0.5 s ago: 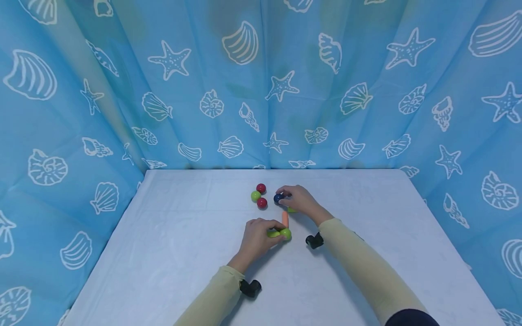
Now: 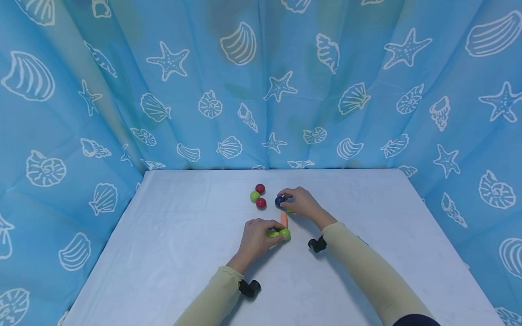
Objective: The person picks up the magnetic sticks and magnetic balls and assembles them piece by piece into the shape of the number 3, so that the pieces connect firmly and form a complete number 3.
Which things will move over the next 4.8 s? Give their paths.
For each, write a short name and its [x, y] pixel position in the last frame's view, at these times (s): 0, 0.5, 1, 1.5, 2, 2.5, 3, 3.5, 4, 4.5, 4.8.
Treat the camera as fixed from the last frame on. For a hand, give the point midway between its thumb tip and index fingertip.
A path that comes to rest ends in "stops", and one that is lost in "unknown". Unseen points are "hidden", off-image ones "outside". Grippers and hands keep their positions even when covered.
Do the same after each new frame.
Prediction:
right hand: [283, 199] [283, 200] [286, 202] [287, 204] [287, 205] [286, 205] [287, 205] [289, 204] [297, 204] [299, 207] [300, 209]

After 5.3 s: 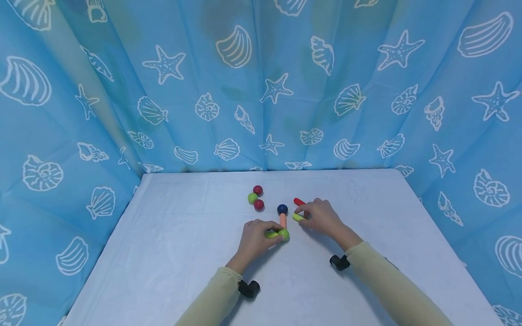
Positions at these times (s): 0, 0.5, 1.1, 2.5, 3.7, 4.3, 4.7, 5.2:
lime green magnetic stick: [299, 218] [302, 221] [302, 222] [292, 196] [282, 196] stops
right hand: [300, 216] [302, 220] [302, 221] [293, 195] [284, 193] stops

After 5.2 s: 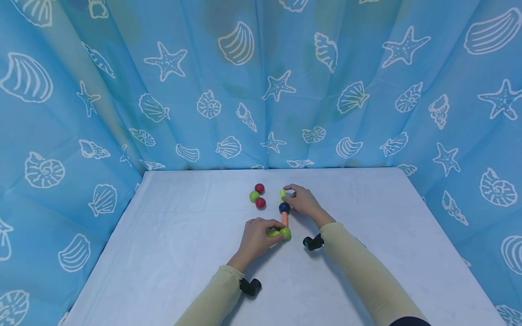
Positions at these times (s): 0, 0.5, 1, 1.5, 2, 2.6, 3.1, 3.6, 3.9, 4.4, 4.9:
red magnetic ball: [259, 188] [259, 188] [259, 188] [259, 188] [259, 188] [259, 188] [259, 188] [262, 190] [264, 189] [275, 185] [282, 185]
right hand: [286, 192] [288, 193] [289, 194] [287, 191] [280, 186] [272, 185] [265, 186] [266, 189] [268, 188] [278, 184] [286, 184]

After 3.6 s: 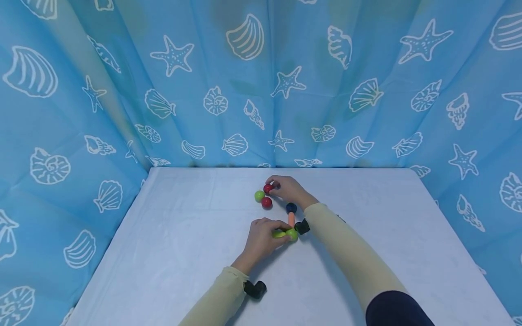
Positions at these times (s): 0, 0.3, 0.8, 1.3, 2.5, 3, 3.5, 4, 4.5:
red magnetic ball: [268, 189] [270, 189] [282, 185] [289, 185] stops
right hand: [272, 188] [274, 188] [285, 184] [293, 183] [292, 184] [293, 185] [294, 184] [299, 186] [307, 194]

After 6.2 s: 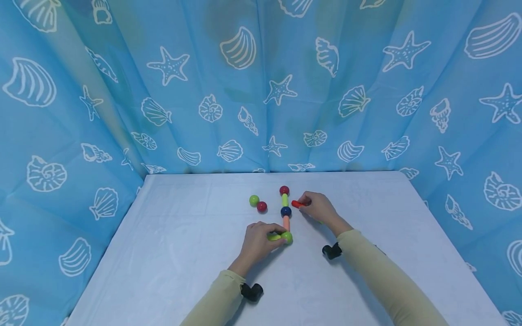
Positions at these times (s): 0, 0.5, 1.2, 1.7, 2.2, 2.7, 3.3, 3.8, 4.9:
red magnetic stick: [299, 204] [299, 205] [298, 204] [297, 202] [294, 196] [285, 188] [275, 187] [272, 189] [272, 192]
right hand: [302, 205] [302, 205] [300, 203] [300, 202] [298, 196] [289, 188] [279, 187] stops

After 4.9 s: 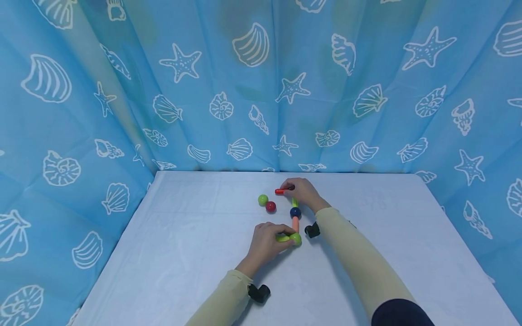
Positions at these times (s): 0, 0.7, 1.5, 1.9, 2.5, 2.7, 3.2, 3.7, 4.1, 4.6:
left hand: [298, 234] [298, 234] [298, 234] [298, 234] [283, 218] [272, 211] [263, 200] [268, 197] [268, 196] [269, 193]
right hand: [286, 190] [287, 190] [296, 188] stops

